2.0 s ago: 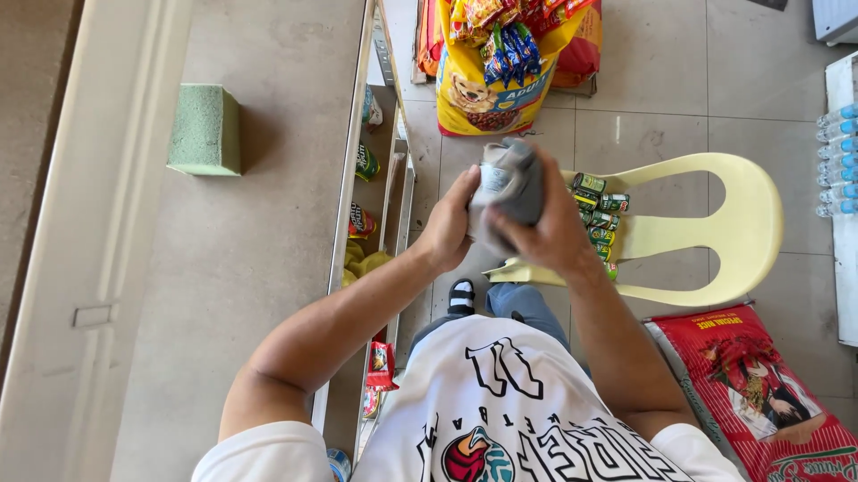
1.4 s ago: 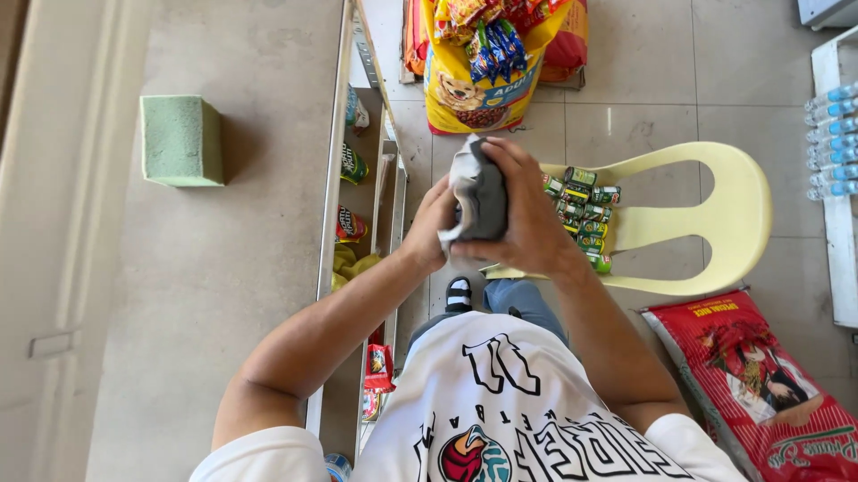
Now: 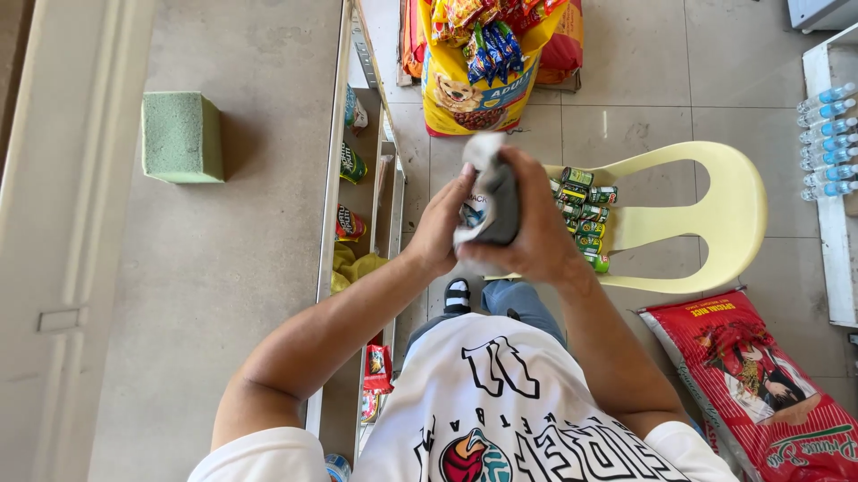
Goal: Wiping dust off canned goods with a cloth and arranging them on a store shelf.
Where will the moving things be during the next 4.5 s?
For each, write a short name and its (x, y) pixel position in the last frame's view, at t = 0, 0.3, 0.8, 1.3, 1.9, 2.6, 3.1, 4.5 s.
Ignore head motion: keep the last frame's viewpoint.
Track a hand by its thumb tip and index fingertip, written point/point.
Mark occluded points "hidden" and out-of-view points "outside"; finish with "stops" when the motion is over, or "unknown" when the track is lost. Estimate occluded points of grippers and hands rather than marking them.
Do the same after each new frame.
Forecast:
gray cleaning cloth: (491, 195) (517, 168) (475, 203) (514, 180) (484, 221) (495, 222) (493, 240) (506, 212)
left hand: (470, 167)/(484, 183) (462, 162)/(503, 183) (433, 161)/(486, 167) (467, 168)/(502, 184) (499, 223)/(492, 160) (499, 224)/(508, 173) (490, 231)/(500, 169) (495, 232)/(498, 171)
right hand: (456, 257)/(501, 152) (484, 190)/(521, 151) (448, 256)/(475, 158) (482, 193)/(512, 162) (465, 272)/(470, 189) (475, 252)/(487, 189) (474, 275)/(481, 215) (484, 233)/(496, 188)

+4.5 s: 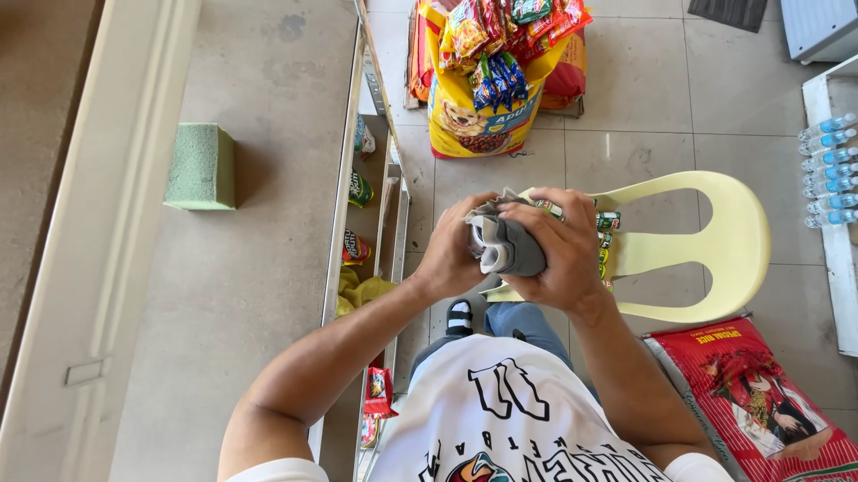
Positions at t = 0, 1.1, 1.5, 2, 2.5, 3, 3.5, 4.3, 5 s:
gray cleaning cloth: (507, 238) (499, 249) (503, 247) (504, 261) (531, 258) (504, 248) (510, 239) (501, 245) (527, 268)
right hand: (485, 257)/(497, 215) (486, 271)/(491, 222) (489, 262)/(494, 218) (488, 287)/(482, 242) (502, 273)/(505, 234) (491, 281)/(488, 227) (488, 257)/(503, 211) (475, 276)/(487, 221) (501, 280)/(513, 242)

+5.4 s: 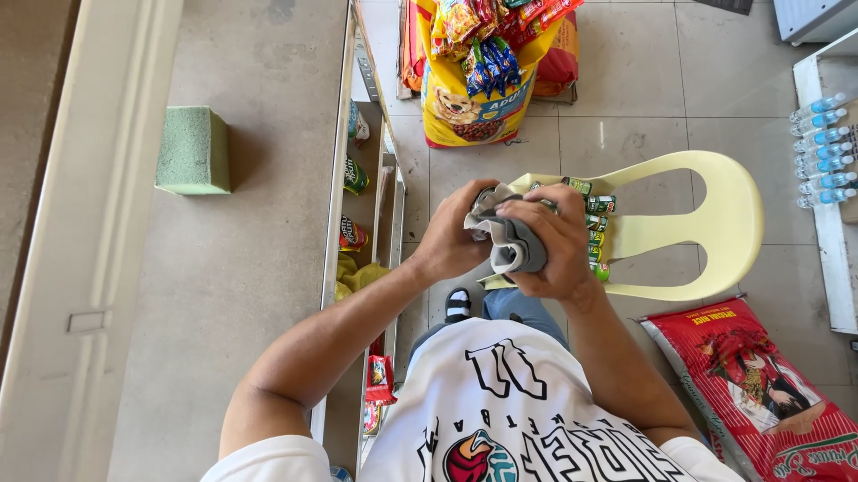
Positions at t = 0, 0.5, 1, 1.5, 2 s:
gray cleaning cloth: (508, 234) (552, 198) (525, 204) (525, 196) (534, 188)
white Uni-Pak mackerel can: (483, 210) (482, 198) (483, 195) (475, 193) (475, 188)
left hand: (492, 240)/(504, 183) (504, 196)/(486, 165) (473, 166)/(487, 195) (469, 161)/(481, 185) (470, 159)/(477, 176)
right hand: (489, 260)/(494, 211) (544, 221)/(539, 208) (507, 219)/(511, 194) (499, 216)/(519, 183) (497, 205)/(528, 167)

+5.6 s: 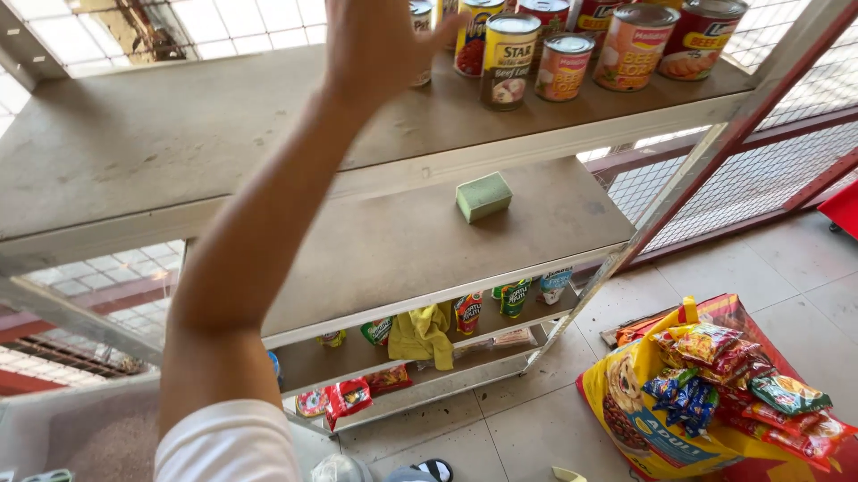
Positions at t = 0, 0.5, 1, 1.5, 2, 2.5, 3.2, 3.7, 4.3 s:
small light green sardine can: hidden hidden hidden (594, 480) outside outside outside outside outside

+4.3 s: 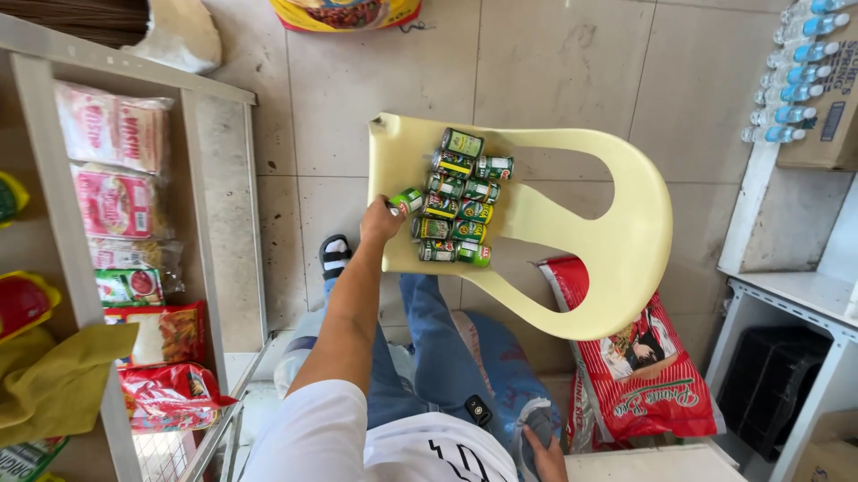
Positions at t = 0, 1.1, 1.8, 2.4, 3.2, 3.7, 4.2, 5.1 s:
gray cleaning cloth: (536, 428) (525, 436) (507, 361) (373, 425) outside outside outside outside
green peas can: (463, 142) (475, 130) (242, 408) outside outside outside outside hidden
left hand: (401, 216)/(386, 202) (469, 148)/(450, 131) (291, 215)/(361, 235) outside/(234, 420) (155, 443)/(265, 430) outside/(267, 449) outside outside/(253, 474)
right hand: (527, 423)/(535, 432) (515, 436)/(519, 442) (500, 355)/(506, 359) (332, 456)/(376, 400) outside outside outside outside

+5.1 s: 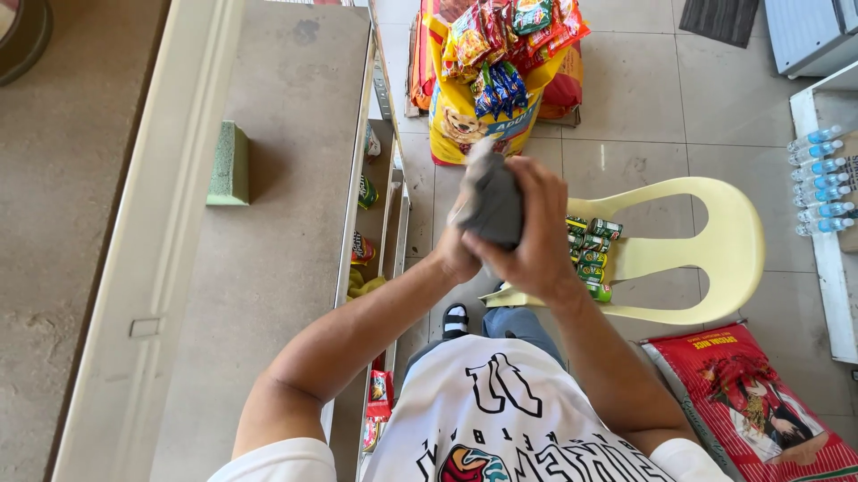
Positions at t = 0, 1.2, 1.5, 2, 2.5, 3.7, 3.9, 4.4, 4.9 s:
gray cleaning cloth: (488, 198) (487, 202) (489, 200) (490, 195) (509, 174) (521, 170) (516, 180) (513, 183) (493, 204)
left hand: (470, 162)/(514, 197) (466, 165)/(512, 191) (461, 161)/(512, 185) (461, 160)/(514, 178) (467, 167)/(523, 190) (470, 180)/(511, 191) (470, 170)/(514, 185) (468, 180)/(509, 192) (459, 166)/(506, 179)
right hand: (459, 236)/(506, 164) (558, 478)/outside (618, 435)/(604, 436) (469, 223)/(498, 145) (490, 202)/(515, 157) (498, 204)/(518, 179) (496, 207)/(515, 178) (484, 223)/(522, 162) (469, 258)/(511, 164)

